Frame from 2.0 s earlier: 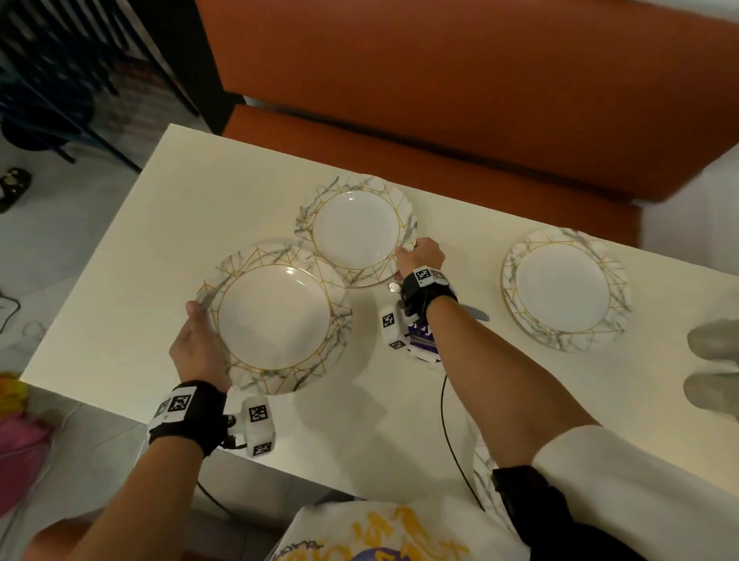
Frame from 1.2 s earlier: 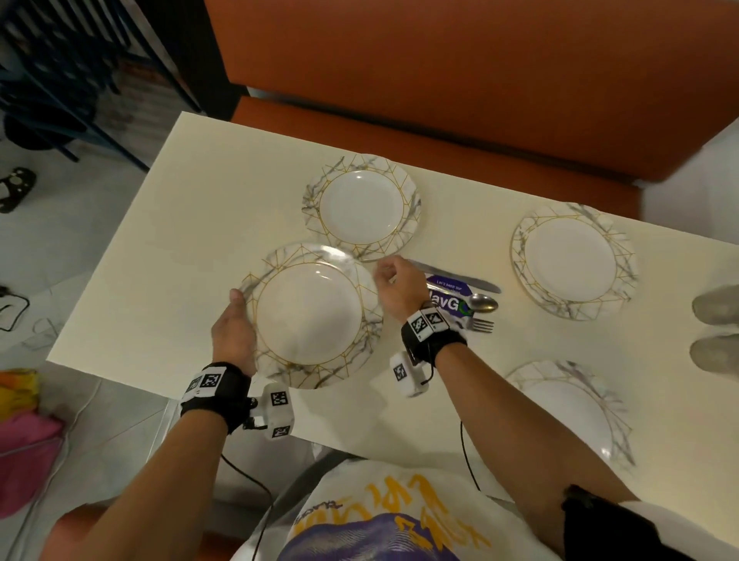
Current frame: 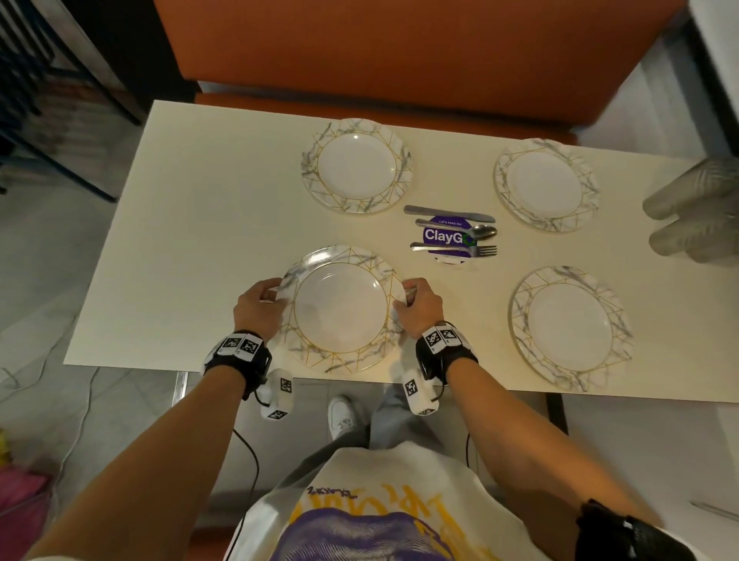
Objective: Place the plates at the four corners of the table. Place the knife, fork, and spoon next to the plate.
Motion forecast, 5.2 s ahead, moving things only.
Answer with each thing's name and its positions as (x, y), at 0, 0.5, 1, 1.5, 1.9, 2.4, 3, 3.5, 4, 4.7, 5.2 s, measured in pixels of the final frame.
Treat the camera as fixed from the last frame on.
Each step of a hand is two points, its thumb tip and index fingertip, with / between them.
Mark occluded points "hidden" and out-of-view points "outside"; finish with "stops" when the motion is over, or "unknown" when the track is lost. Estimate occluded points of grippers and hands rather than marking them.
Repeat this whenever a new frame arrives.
steel table knife: hidden hidden hidden hidden hidden hidden hidden (425, 299) (424, 321) stops
steel table knife: (449, 213) (449, 213) (452, 213) (451, 220) (450, 220) (454, 188) (421, 205) (382, 274) (372, 282) (373, 284) (417, 280)
left hand: (285, 299)/(281, 283) (325, 264)/(333, 257) (433, 202)/(441, 202) (445, 211)/(451, 213) (444, 214)/(446, 213) (447, 192)/(449, 189) (430, 209)/(426, 206) (392, 278)/(385, 274) (380, 288)/(374, 284) (381, 290)/(375, 285) (428, 289)/(421, 282)
right hand: (398, 301)/(405, 285) (455, 266)/(448, 260) (479, 211)/(476, 204) (471, 213)/(469, 211) (471, 217)/(468, 210) (476, 176)/(472, 168) (439, 192)/(436, 196) (430, 297)/(426, 300) (429, 317)/(427, 293) (415, 326)/(415, 294) (443, 285)/(440, 278)

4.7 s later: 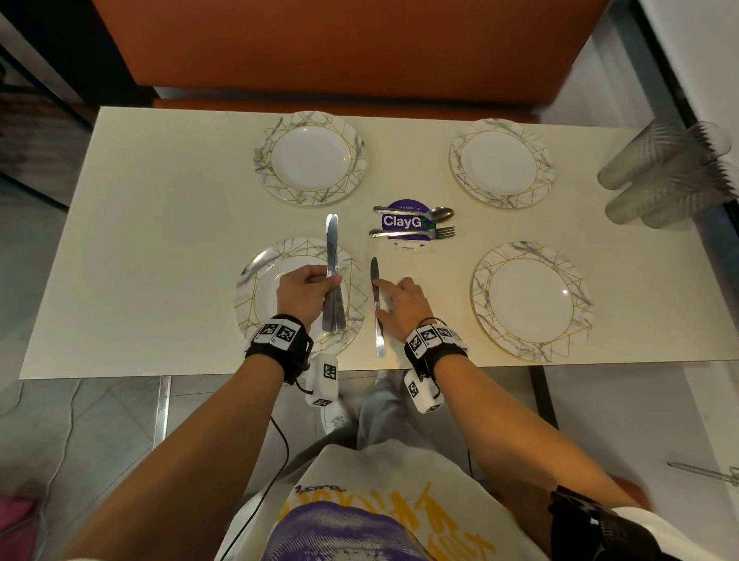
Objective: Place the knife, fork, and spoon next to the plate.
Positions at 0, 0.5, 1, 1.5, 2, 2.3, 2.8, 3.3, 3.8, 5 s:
steel table knife: hidden hidden (526, 246) (616, 278) (602, 304) (603, 305) (595, 307) hidden hidden (591, 292)
steel table knife: (333, 273) (376, 265) (511, 245) (565, 251) (554, 255) (549, 260) (548, 261) (548, 247) (492, 217) (487, 144)
left hand: (338, 278)/(332, 273) (382, 272)/(376, 266) (516, 254)/(512, 250) (560, 259)/(571, 259) (553, 260)/(555, 256) (548, 265)/(549, 261) (544, 269)/(545, 264) (542, 256)/(547, 252) (480, 245)/(481, 231) (445, 148)/(445, 141)
right hand: (377, 311)/(376, 280) (398, 267)/(395, 261) (526, 243)/(522, 244) (617, 275)/(609, 276) (606, 299)/(604, 305) (606, 301)/(596, 276) (599, 302)/(591, 277) (597, 242)/(589, 232) (519, 191)/(515, 191) (498, 185)/(499, 182)

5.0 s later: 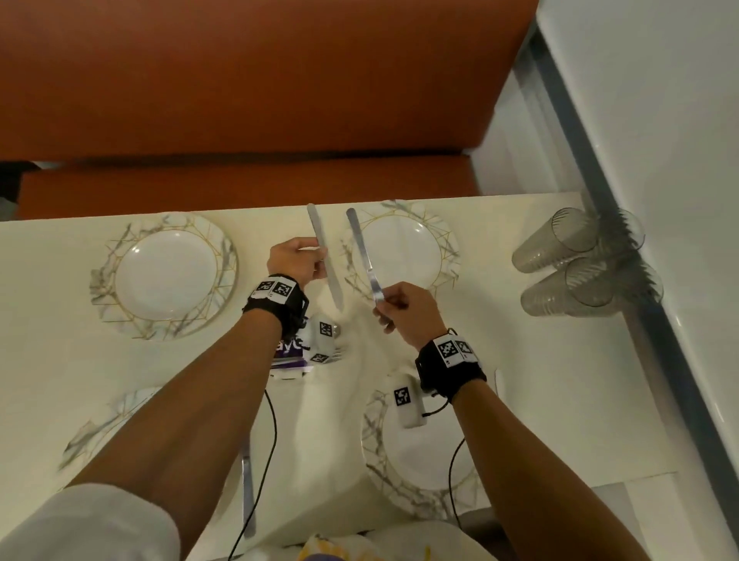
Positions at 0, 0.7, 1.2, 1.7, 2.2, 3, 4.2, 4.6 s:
steel table knife: (365, 257) (387, 261) (388, 261) (321, 258) (156, 286) (93, 290) (81, 268) (84, 282)
steel spoon: (301, 334) (301, 334) (301, 334) (301, 334) (301, 334) (301, 334) (301, 334) (285, 332)
left hand: (322, 255)/(322, 247) (335, 257)/(326, 255) (330, 257)/(326, 255) (300, 257)/(307, 261) (148, 307)/(150, 298) (79, 301)/(76, 304) (73, 280)/(81, 259) (195, 307)/(205, 291)
right hand: (382, 305)/(381, 302) (403, 304)/(401, 299) (405, 307)/(402, 302) (331, 302)/(333, 296) (165, 344)/(169, 330) (165, 336)/(158, 330) (213, 337)/(204, 331) (298, 330)/(291, 323)

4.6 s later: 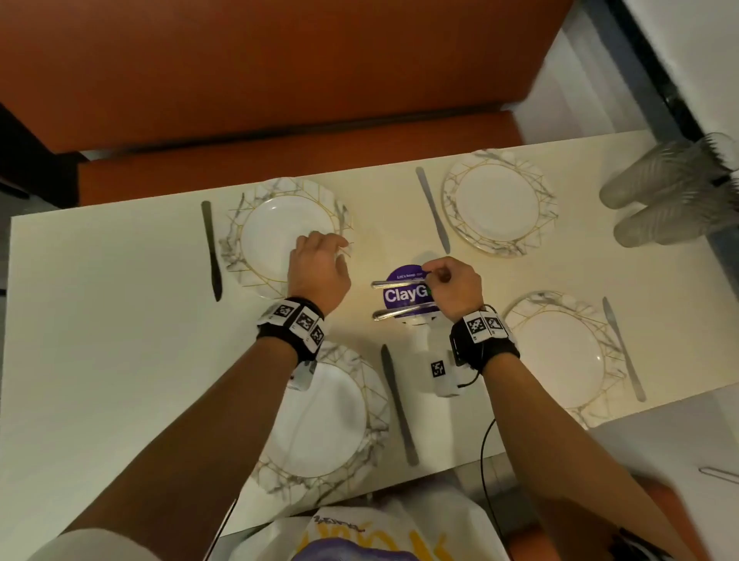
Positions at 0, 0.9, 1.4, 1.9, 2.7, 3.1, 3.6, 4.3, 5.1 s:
steel spoon: hidden hidden hidden (412, 370) (415, 399) (417, 401) stops
steel spoon: hidden hidden hidden hidden hidden hidden hidden (626, 320) (630, 344)
steel spoon: (410, 281) (412, 262) (397, 281) (352, 338) (348, 359) (354, 358) (401, 345) (542, 308) (552, 315)
left hand: (337, 260)/(342, 246) (422, 263)/(422, 264) (418, 284)/(417, 283) (367, 353)/(359, 348) (356, 388)/(358, 378) (363, 384)/(363, 377) (417, 372)/(417, 368) (586, 327)/(579, 319) (592, 324)/(599, 321)
right hand: (432, 275)/(423, 270) (457, 237)/(455, 239) (414, 267)/(417, 268) (407, 343)/(410, 360) (415, 384)/(424, 388) (413, 388)/(423, 388) (444, 358)/(439, 360) (626, 309)/(622, 316) (631, 337)/(632, 342)

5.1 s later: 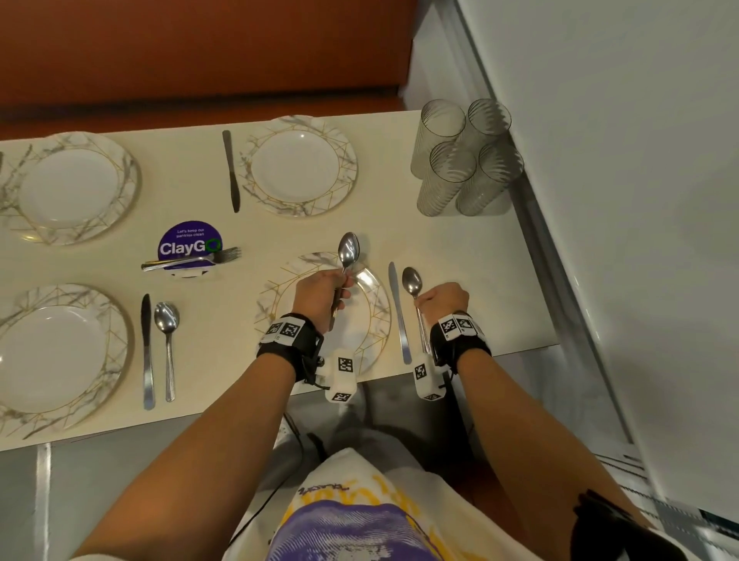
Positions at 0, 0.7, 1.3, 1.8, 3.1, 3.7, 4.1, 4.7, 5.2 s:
steel spoon: (342, 278) (336, 278) (279, 271) (162, 232) (246, 171) (262, 176) (265, 180) (254, 179) (145, 179)
left hand: (342, 279)/(351, 277) (336, 279)/(340, 275) (279, 273)/(285, 268) (151, 236)/(148, 222) (205, 169)/(204, 168) (212, 185)/(212, 183) (216, 167)/(205, 183) (197, 163)/(193, 176) (141, 184)/(147, 187)
right hand: (418, 302)/(422, 308) (424, 297)/(423, 305) (276, 238)/(286, 241) (208, 234)/(204, 232) (245, 188)/(251, 188) (262, 189)/(267, 190) (264, 193)/(270, 195) (254, 193)/(261, 195) (151, 193)/(157, 196)

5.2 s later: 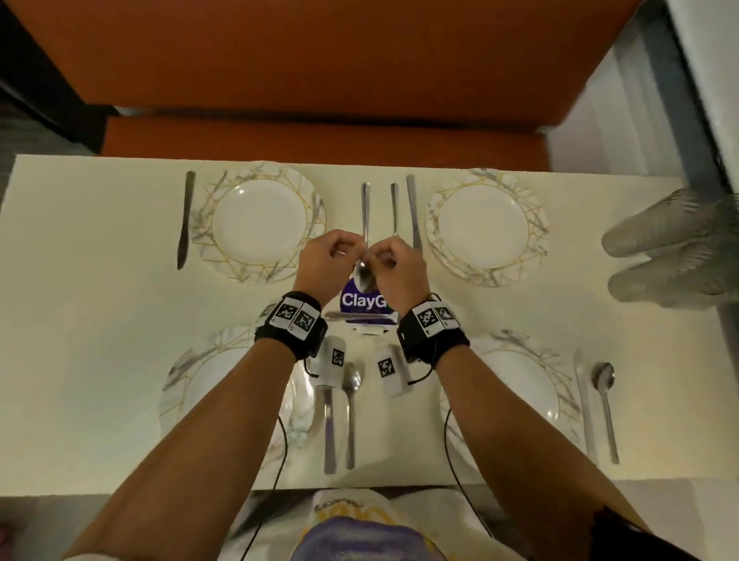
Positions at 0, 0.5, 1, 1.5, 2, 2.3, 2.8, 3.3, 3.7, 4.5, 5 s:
steel spoon: (365, 238) (199, 227) (169, 219) (174, 217) (169, 217) stops
bunch of steel forks: (365, 316) (365, 316) (365, 316) (365, 316) (365, 316) (365, 316) (365, 316) (392, 317) (385, 285) (246, 352) (201, 374)
left hand: (361, 243)/(363, 245) (193, 238)/(196, 235) (156, 221)/(163, 223) (167, 219)/(163, 224) (162, 218)/(158, 224) (156, 210)/(157, 218) (320, 276)/(318, 279) (393, 314)/(392, 309) (385, 283)/(385, 286) (231, 355)/(239, 354) (172, 379)/(184, 381)
right hand: (370, 254)/(374, 257) (231, 277)/(219, 273) (255, 256)/(246, 256) (258, 254)/(250, 253) (261, 257)/(257, 257) (270, 261)/(262, 261) (380, 302)/(378, 297) (418, 311)/(420, 313) (416, 263)/(417, 265) (243, 332)/(237, 336) (185, 360)/(195, 363)

